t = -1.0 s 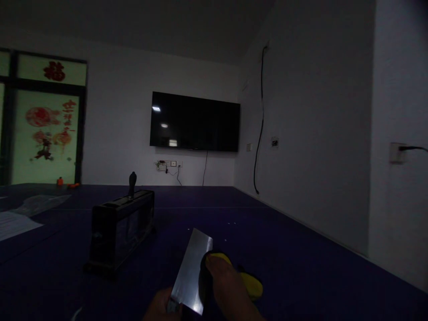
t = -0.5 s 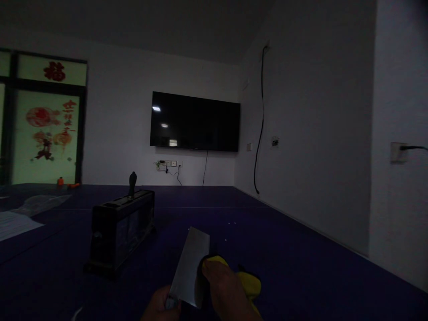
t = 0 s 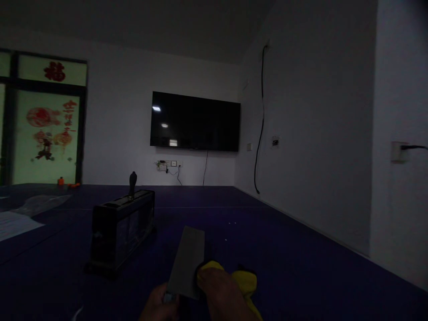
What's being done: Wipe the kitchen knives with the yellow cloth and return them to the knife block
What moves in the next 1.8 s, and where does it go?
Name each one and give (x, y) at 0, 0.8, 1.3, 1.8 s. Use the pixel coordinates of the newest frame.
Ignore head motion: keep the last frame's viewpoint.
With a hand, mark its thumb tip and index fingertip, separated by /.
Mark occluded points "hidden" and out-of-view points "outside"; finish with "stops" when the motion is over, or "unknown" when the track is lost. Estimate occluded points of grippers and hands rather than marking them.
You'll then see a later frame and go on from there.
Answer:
steel cleaver: (187, 263) hidden hidden (182, 248)
right hand: (201, 290)/(194, 282) (193, 306)/(191, 306) outside/(185, 313) (205, 293)/(200, 294)

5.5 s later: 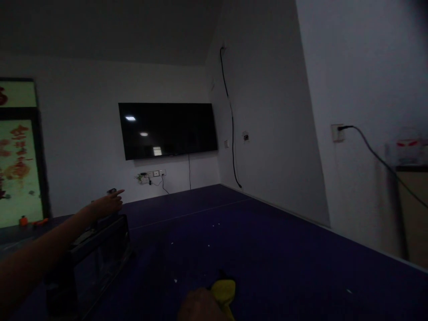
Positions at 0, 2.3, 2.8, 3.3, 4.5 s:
steel cleaver: (112, 193) (113, 208) stops
yellow and grey cloth: hidden (220, 303) (204, 320) outside outside

